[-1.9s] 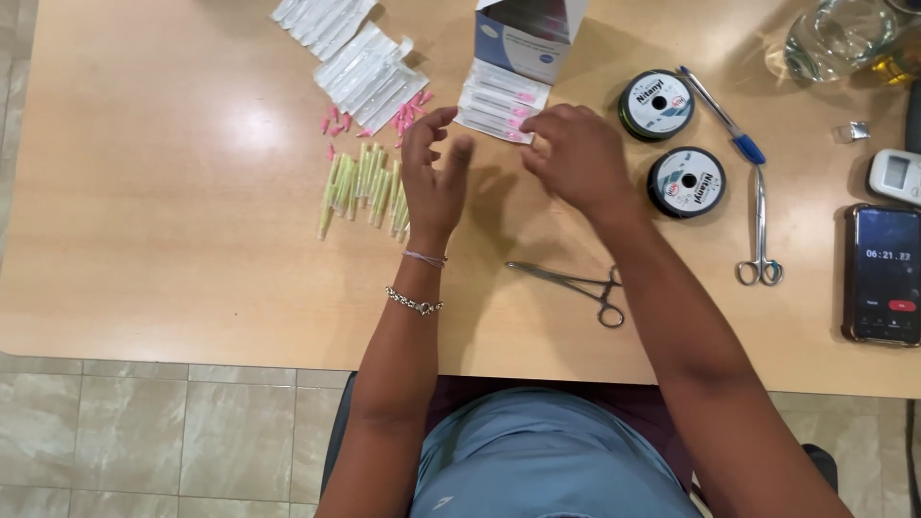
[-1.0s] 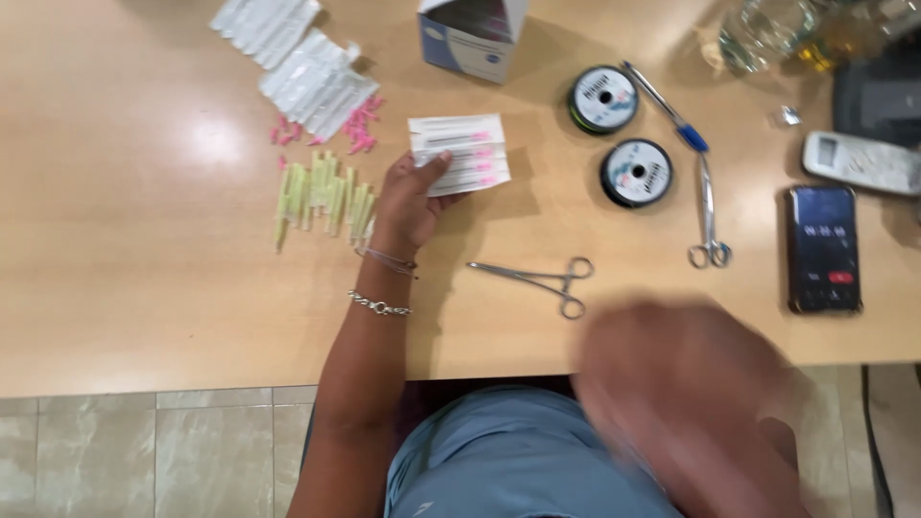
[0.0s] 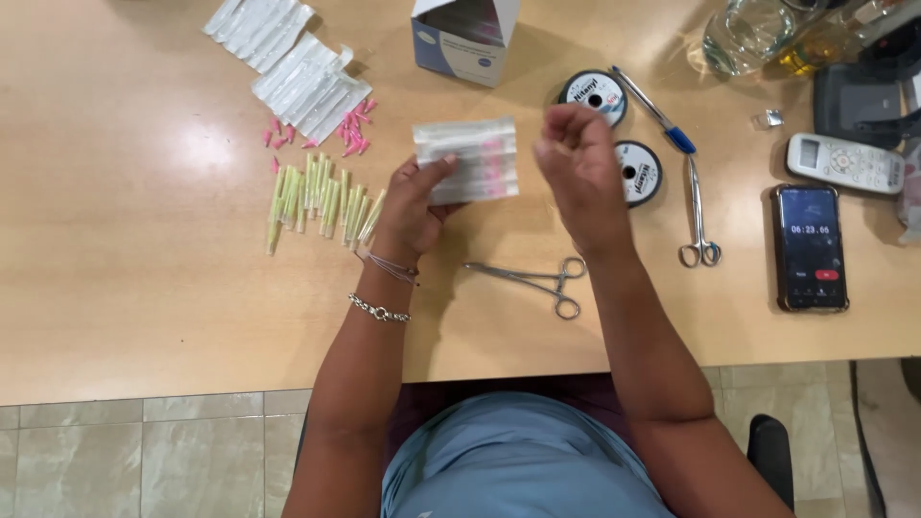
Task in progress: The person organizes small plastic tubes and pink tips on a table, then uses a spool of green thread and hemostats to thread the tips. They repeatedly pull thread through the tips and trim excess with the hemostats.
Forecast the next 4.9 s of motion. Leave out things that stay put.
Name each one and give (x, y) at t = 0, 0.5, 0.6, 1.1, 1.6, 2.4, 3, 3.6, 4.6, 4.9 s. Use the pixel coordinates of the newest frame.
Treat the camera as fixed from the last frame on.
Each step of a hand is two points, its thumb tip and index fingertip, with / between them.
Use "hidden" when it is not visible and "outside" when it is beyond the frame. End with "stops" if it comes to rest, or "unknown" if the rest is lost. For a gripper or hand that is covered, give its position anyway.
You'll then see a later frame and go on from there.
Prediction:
white needle blister strip: (466, 160) (482, 188) (483, 191) (483, 189) (482, 177) (476, 169) (472, 164) (486, 143) (481, 138) (489, 143)
left hand: (452, 157)/(451, 151) (479, 177)/(474, 170) (478, 178)/(473, 172) (487, 183)/(471, 200) (477, 170)/(474, 168) (487, 188)/(482, 189) (492, 187)/(482, 173) (495, 182)/(492, 185) (494, 179)/(488, 180) (495, 186)/(485, 169)
right hand: (540, 143)/(554, 114) (503, 166)/(506, 177) (500, 170)/(504, 197) (493, 166)/(523, 195) (496, 155)/(514, 192) (491, 167)/(522, 191) (496, 170)/(525, 201) (516, 154)/(521, 178) (538, 144)/(528, 140) (524, 157)/(518, 154)

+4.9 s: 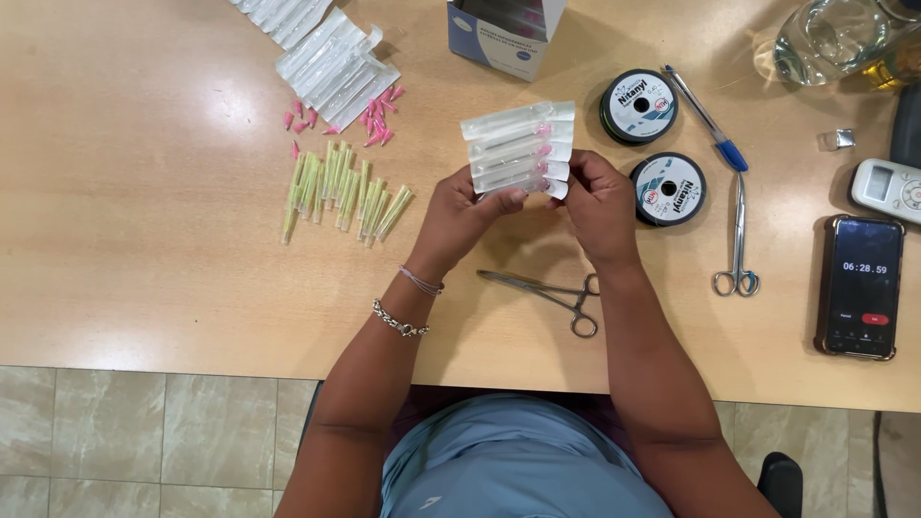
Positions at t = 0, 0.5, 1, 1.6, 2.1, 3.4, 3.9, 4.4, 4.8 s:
white needle blister strip: (520, 151) (465, 120) (495, 148) (524, 177) (467, 128) (347, 31) stops
pink-hub needle: hidden hidden (496, 129) (527, 156) (566, 138) (532, 162) (551, 162) (549, 160) (538, 174)
clear needle cap: hidden hidden hidden hidden (549, 137) (522, 158) (528, 159) (534, 160) hidden
left hand: (522, 196)/(513, 175) (439, 147)/(451, 144) (466, 158)/(471, 147) (506, 188)/(513, 187) (430, 142)/(434, 134) (528, 179)/(534, 161) (482, 160)/(487, 163) (503, 165)/(486, 135) (528, 183)/(539, 171)
right hand: (557, 167)/(551, 164) (598, 145)/(595, 138) (553, 165)/(554, 153) (554, 163)/(562, 148) (593, 147)/(599, 140) (539, 170)/(548, 165) (563, 159)/(570, 157) (565, 163)/(570, 154) (544, 172)/(544, 173)

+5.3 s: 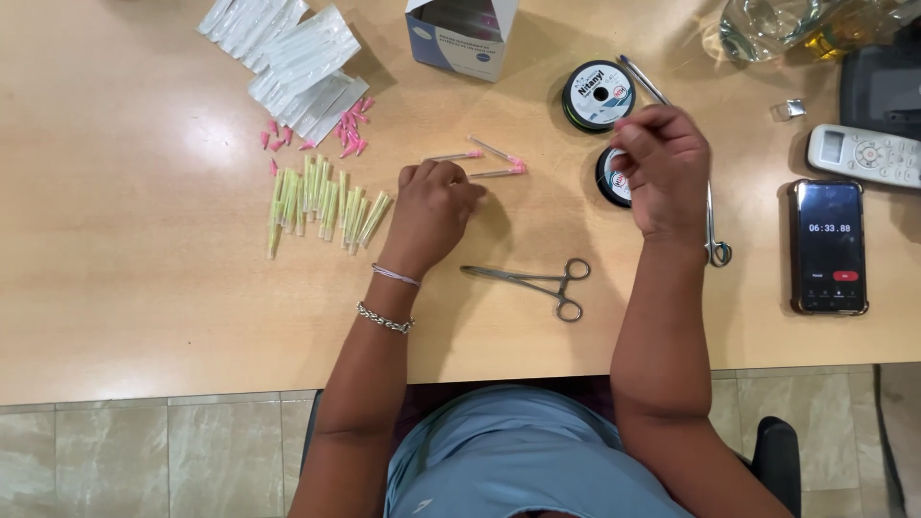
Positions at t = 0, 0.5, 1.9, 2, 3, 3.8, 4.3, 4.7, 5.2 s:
pink-hub needle: (503, 180) (501, 192) (457, 168) (459, 171) (429, 156) (475, 177) (436, 165) (443, 172) (442, 172)
thin green thread: hidden hidden (530, 178) (535, 181) hidden (493, 182) (492, 187) (486, 199) (486, 200)
left hand: (472, 199)/(476, 198) (504, 195)/(501, 187) (470, 177)/(466, 163) (471, 176)/(466, 164) (423, 155)/(426, 152) (484, 188)/(478, 173) (434, 158)/(444, 145) (436, 162)/(431, 161) (435, 160)/(431, 160)
right hand: (622, 128)/(636, 121) (510, 196)/(510, 189) (572, 182)/(569, 182) (580, 183)/(577, 181) (626, 172)/(625, 151) (506, 183)/(506, 177) (514, 190)/(517, 188) (494, 200)/(503, 195) (501, 201)/(502, 200)

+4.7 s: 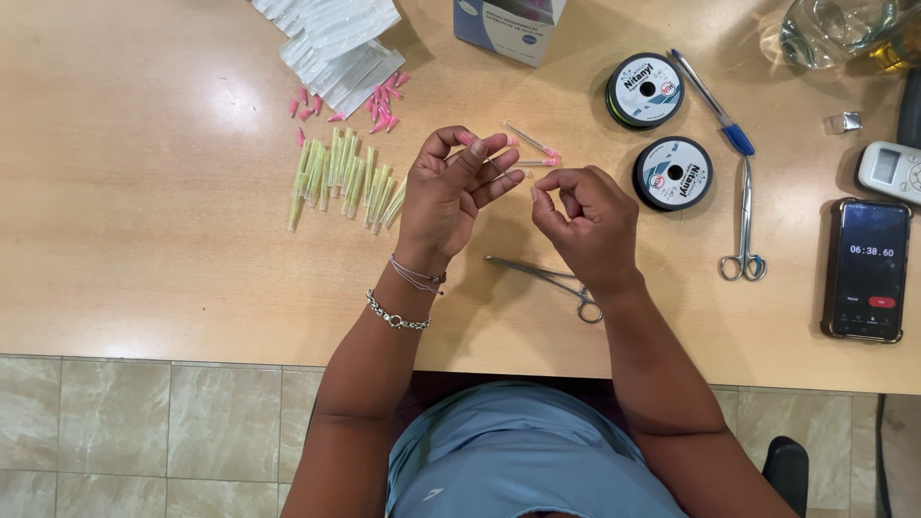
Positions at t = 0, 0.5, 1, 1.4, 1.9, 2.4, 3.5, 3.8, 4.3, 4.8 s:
pink-hub needle: (482, 154) (482, 154) (483, 152) (484, 151) (492, 155) (456, 138) (465, 141) (472, 147) (551, 218) (541, 203)
thin green thread: (525, 186) (525, 187) (525, 186) (525, 184) (522, 181) (521, 172) (520, 178) (520, 180) (552, 270) (538, 250)
left hand: (477, 142)/(471, 141) (476, 140)/(472, 140) (476, 141)/(471, 140) (479, 141)/(474, 140) (485, 145)/(480, 144) (447, 128)/(441, 128) (455, 133)/(451, 127) (463, 137)/(460, 129) (556, 207)/(560, 190) (547, 197)/(550, 175)
right hand: (533, 188)/(543, 183) (540, 190)/(543, 188) (542, 189)/(542, 186) (538, 186)/(540, 185) (523, 187)/(557, 154) (537, 187)/(551, 176) (530, 193)/(554, 166) (530, 189)/(551, 176) (562, 169)/(560, 167) (822, 127)/(817, 122)

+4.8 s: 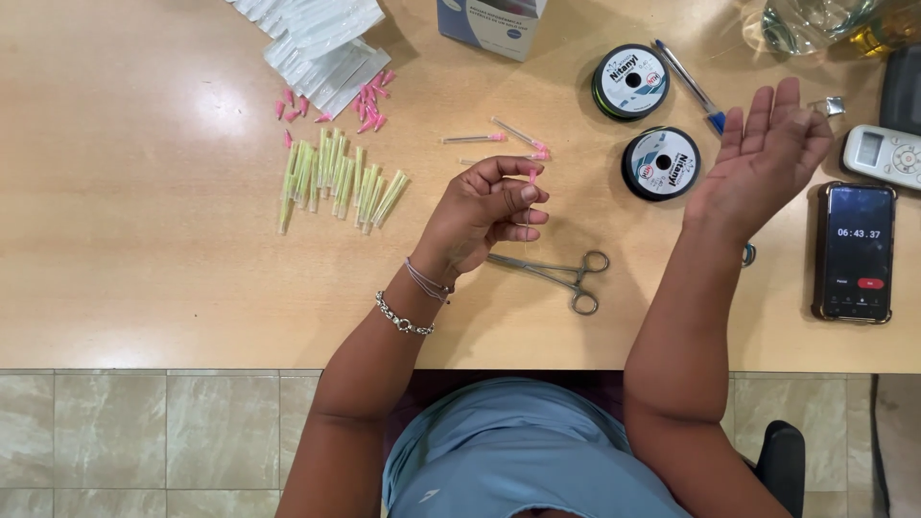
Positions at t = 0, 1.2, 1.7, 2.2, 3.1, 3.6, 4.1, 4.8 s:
pink-hub needle: (530, 199) (480, 166) (478, 165) (493, 172) (538, 213) stops
thin green thread: (528, 246) (508, 202) (512, 197) (512, 224) (538, 276) (539, 274) (538, 280) (532, 261)
left hand: (535, 193)/(537, 170) (473, 145)/(467, 137) (468, 143)/(464, 135) (489, 159)/(487, 147) (547, 199)/(545, 187) stops
right hand: (803, 114)/(798, 109) (518, 210)/(519, 195) (537, 193)/(541, 171) (747, 124)/(678, 120) (551, 167)/(552, 159) (562, 156)/(560, 133) (603, 129)/(597, 118) (554, 165)/(553, 160)

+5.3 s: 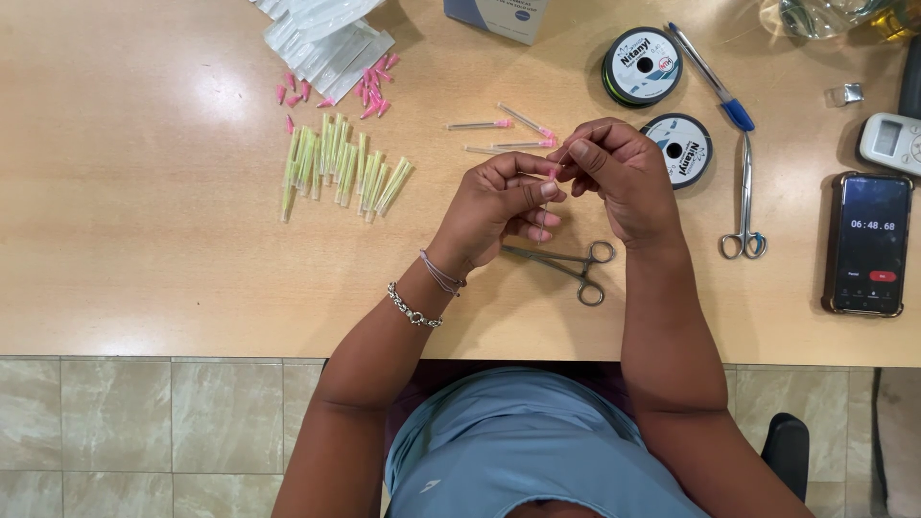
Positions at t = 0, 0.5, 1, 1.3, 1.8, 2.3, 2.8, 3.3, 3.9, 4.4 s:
steel hemostat: (558, 263) (558, 263) (558, 263) (558, 263) (567, 269) (547, 227) (505, 191) (511, 182) stops
pink-hub needle: (548, 199) (549, 198) (513, 167) (494, 130) (509, 136) (521, 140) (514, 132) (517, 126) (523, 122) (526, 122)
left hand: (555, 185)/(555, 173) (555, 186)/(555, 173) (510, 150)/(507, 136) (484, 133)/(478, 126) (498, 137)/(490, 132) (496, 140)/(490, 139) (485, 135)/(477, 135) (489, 132)/(482, 127) (477, 122)/(482, 124) (494, 128)/(493, 119)
right hand: (573, 141)/(572, 143) (573, 141)/(571, 141) (574, 145)/(560, 143) (590, 268)/(590, 226) (600, 308)/(605, 271) (509, 290)/(527, 260) (481, 250)/(504, 231) (491, 237)/(510, 226) stops

